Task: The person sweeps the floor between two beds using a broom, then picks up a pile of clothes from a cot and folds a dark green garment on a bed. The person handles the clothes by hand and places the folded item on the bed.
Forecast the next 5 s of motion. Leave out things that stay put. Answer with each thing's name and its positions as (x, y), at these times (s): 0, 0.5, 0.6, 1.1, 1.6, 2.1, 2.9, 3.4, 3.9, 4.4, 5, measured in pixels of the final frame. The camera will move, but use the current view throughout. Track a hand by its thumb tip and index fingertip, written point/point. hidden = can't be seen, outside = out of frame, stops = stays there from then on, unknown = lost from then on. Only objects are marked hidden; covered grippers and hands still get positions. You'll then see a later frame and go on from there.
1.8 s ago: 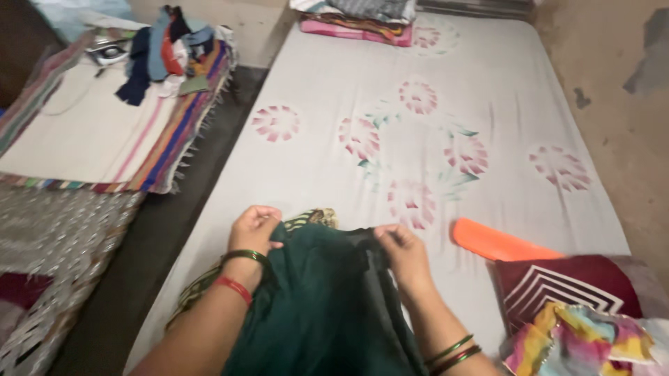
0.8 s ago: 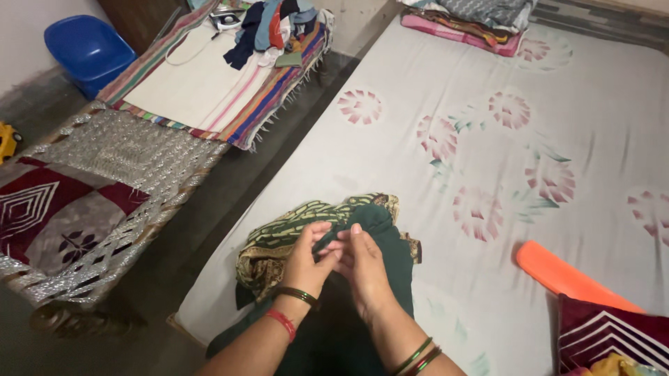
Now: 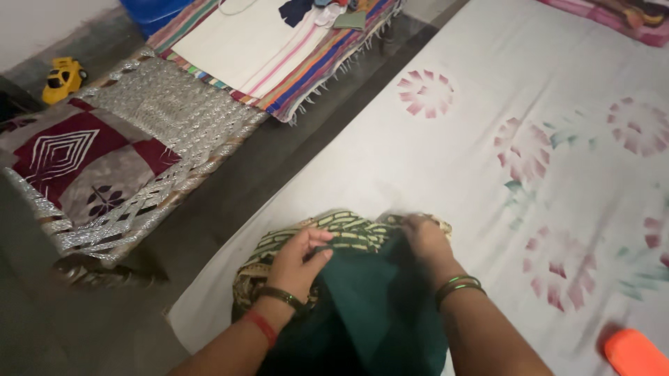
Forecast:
dark green garment: (361, 308) (367, 311) (370, 315) (360, 361) outside outside outside outside outside outside outside
left hand: (330, 252)/(330, 238) (334, 259)/(334, 244) (339, 263)/(340, 249) (312, 283)/(312, 265) (137, 305)/(131, 274) outside outside outside outside outside outside
right hand: (403, 226)/(403, 220) (420, 264)/(423, 248) (425, 271)/(428, 257) (453, 282)/(456, 282) outside/(502, 359) outside outside unknown

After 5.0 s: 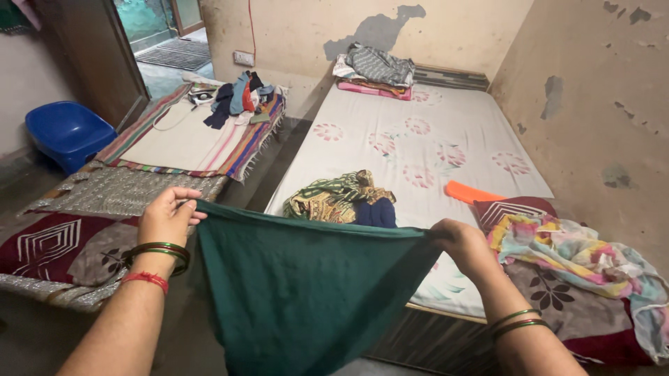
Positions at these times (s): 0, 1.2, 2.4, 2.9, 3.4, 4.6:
dark green garment: (305, 287) (316, 329) (326, 310) (325, 304) (304, 287) (191, 264)
left hand: (194, 202)/(198, 196) (221, 253)/(221, 246) (331, 251)/(325, 234) (332, 242)/(332, 221) (286, 231)/(287, 212) (120, 207)/(122, 194)
right hand: (436, 244)/(434, 234) (428, 252)/(421, 258) (356, 230)/(332, 247) (342, 285)/(353, 256) (350, 253)/(347, 251) (244, 177)/(236, 167)

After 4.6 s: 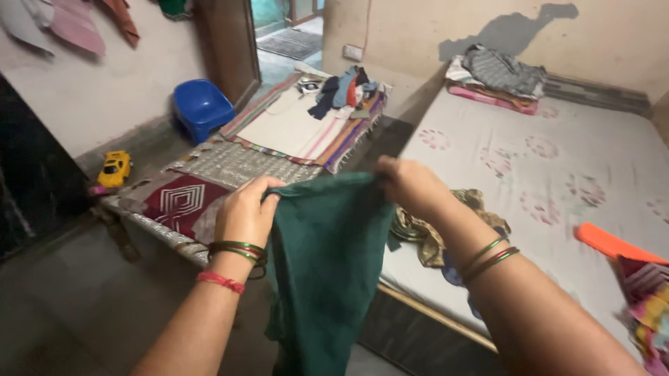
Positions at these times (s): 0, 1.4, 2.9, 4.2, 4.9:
dark green garment: (326, 266) (312, 187) (301, 215) (319, 221) (316, 212)
left hand: (277, 197)/(281, 184) (271, 150)/(271, 147) (247, 143)/(246, 139) (304, 174)/(303, 175) (290, 181)/(286, 174)
right hand: (388, 185)/(380, 172) (325, 105)/(319, 106) (346, 172)/(340, 153) (313, 170)/(307, 172) (329, 154)/(325, 159)

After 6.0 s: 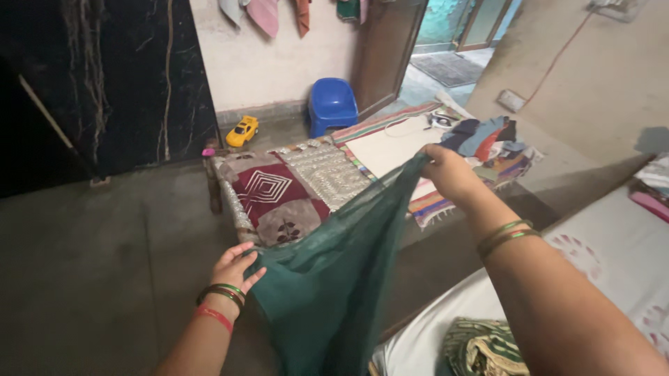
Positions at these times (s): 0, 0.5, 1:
dark green garment: (337, 282) (350, 224) (540, 263)
left hand: (254, 256)/(251, 246) (296, 262)/(299, 247) (401, 300)/(404, 293)
right hand: (422, 171)/(418, 163) (452, 114)/(448, 112) outside

